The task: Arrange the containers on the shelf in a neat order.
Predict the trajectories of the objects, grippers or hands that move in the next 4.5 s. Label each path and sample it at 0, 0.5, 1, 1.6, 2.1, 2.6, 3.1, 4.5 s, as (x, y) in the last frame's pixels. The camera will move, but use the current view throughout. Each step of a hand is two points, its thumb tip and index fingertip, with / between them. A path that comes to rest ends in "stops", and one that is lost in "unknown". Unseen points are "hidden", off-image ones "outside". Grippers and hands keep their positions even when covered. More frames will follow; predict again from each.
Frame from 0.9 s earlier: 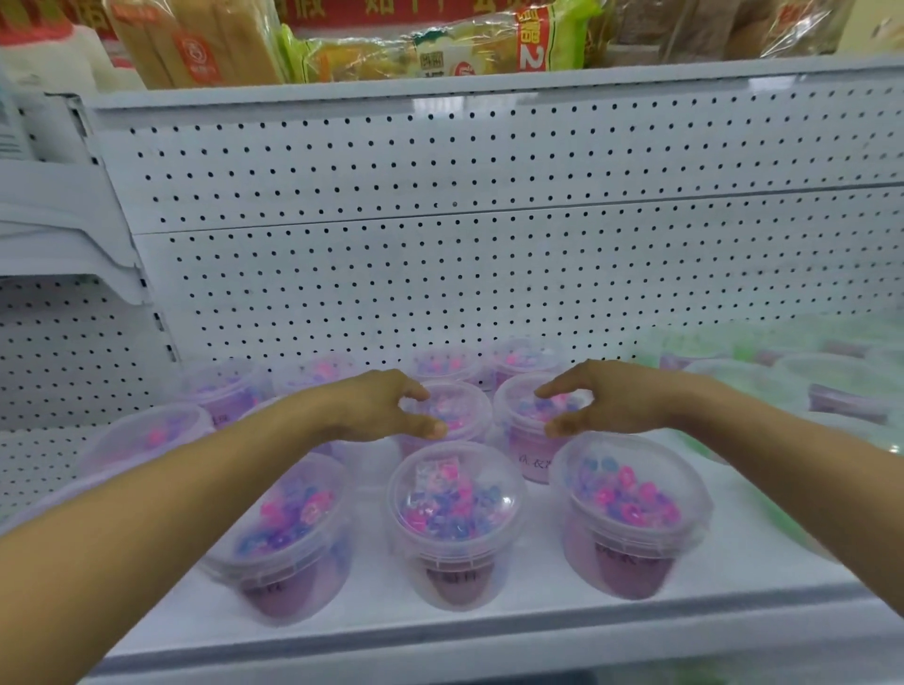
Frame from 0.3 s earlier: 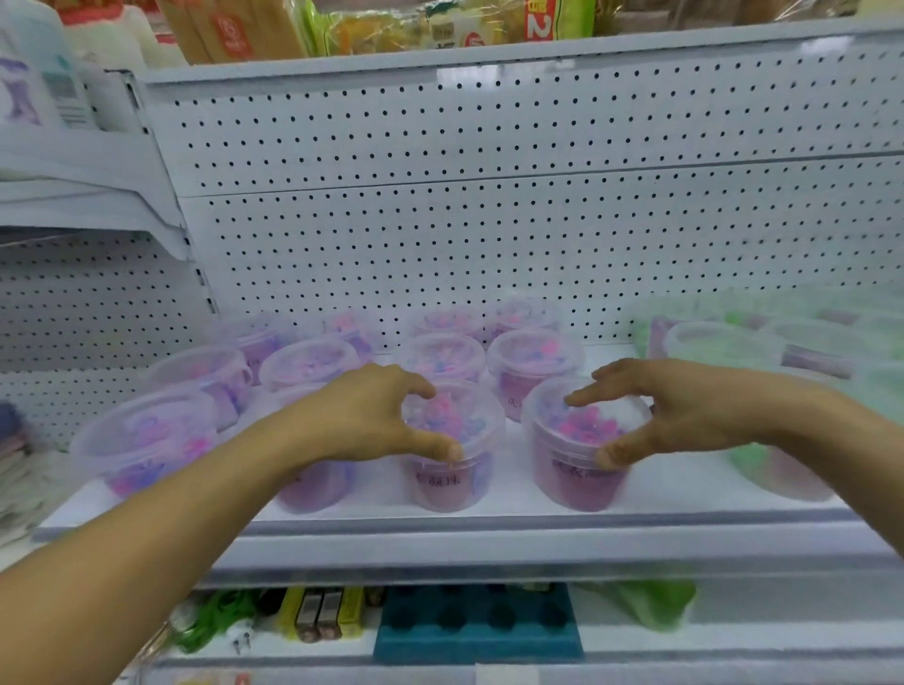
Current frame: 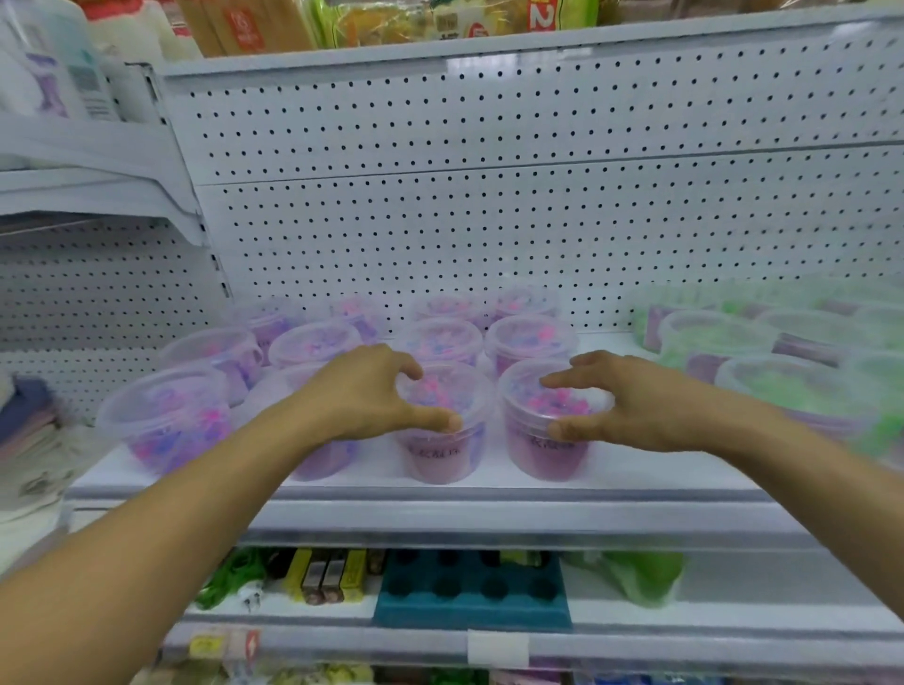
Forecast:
clear tub of pink and purple pods: (319, 435) (319, 435) (319, 435) (319, 435) (319, 435) (319, 435) (319, 435) (342, 420)
clear tub of pink and purple pods: (439, 345) (439, 345) (439, 345) (439, 345) (439, 345) (424, 355) stops
clear tub of pink and purple pods: (314, 349) (314, 349) (314, 349) (314, 349) (314, 349) (315, 351) (351, 350) (339, 350)
clear tub of pink and purple pods: (446, 309) (446, 309) (446, 309) (429, 315) (425, 314) (432, 310) stops
left hand: (461, 423)/(425, 371) (473, 414)/(415, 379) (307, 273)/(320, 310) (328, 321)/(341, 308) (348, 321)/(358, 315) (274, 365)/(300, 341) (319, 358)/(331, 343) (310, 425)/(315, 389)
right hand: (547, 431)/(534, 377) (545, 429)/(536, 379) (427, 309)/(431, 311) (426, 312)/(435, 318) (424, 310)/(424, 310) (405, 364)/(408, 340) (416, 356)/(413, 344) (393, 452)/(390, 392)

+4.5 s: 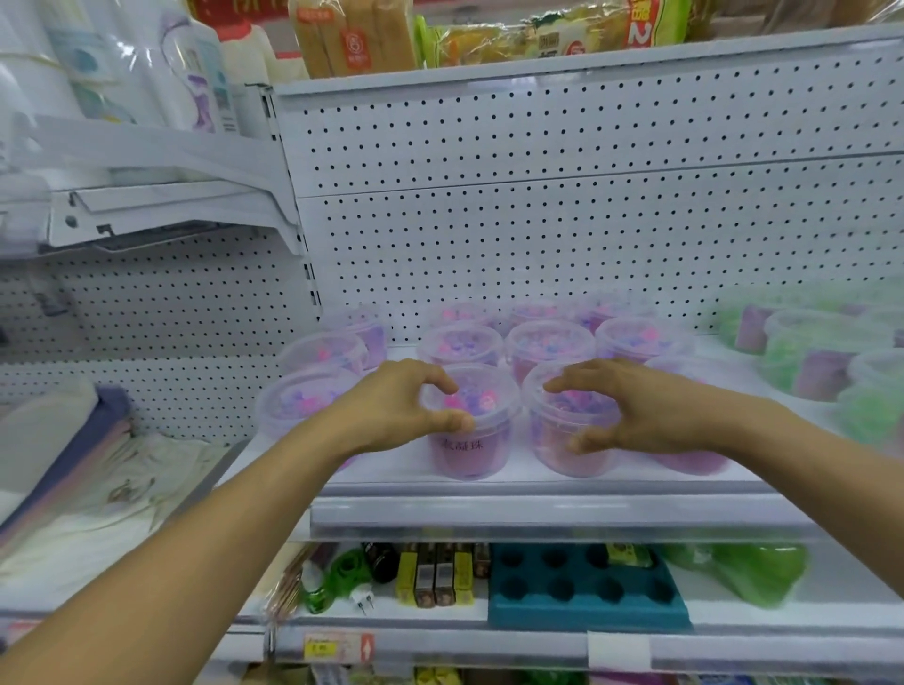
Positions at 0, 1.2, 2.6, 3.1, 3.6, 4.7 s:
clear tub of pink and purple pods: (470, 419) (501, 438) (457, 421) (458, 420) (459, 420) (448, 406)
clear tub of pink and purple pods: (302, 405) (302, 405) (312, 420) (358, 422) (354, 424) (362, 423)
clear tub of pink and purple pods: (459, 316) (441, 322) (458, 316) stops
clear tub of pink and purple pods: (356, 332) (394, 333) (392, 320) stops
left hand: (475, 420)/(460, 387) (384, 293)/(390, 319) (310, 432)/(320, 365) (367, 434)/(355, 356) (372, 438)/(352, 366) (579, 431)/(569, 392)
right hand: (563, 445)/(540, 389) (438, 312)/(464, 330) (442, 447)/(428, 380) (446, 442)/(435, 378) (456, 443)/(442, 380) (704, 438)/(682, 383)

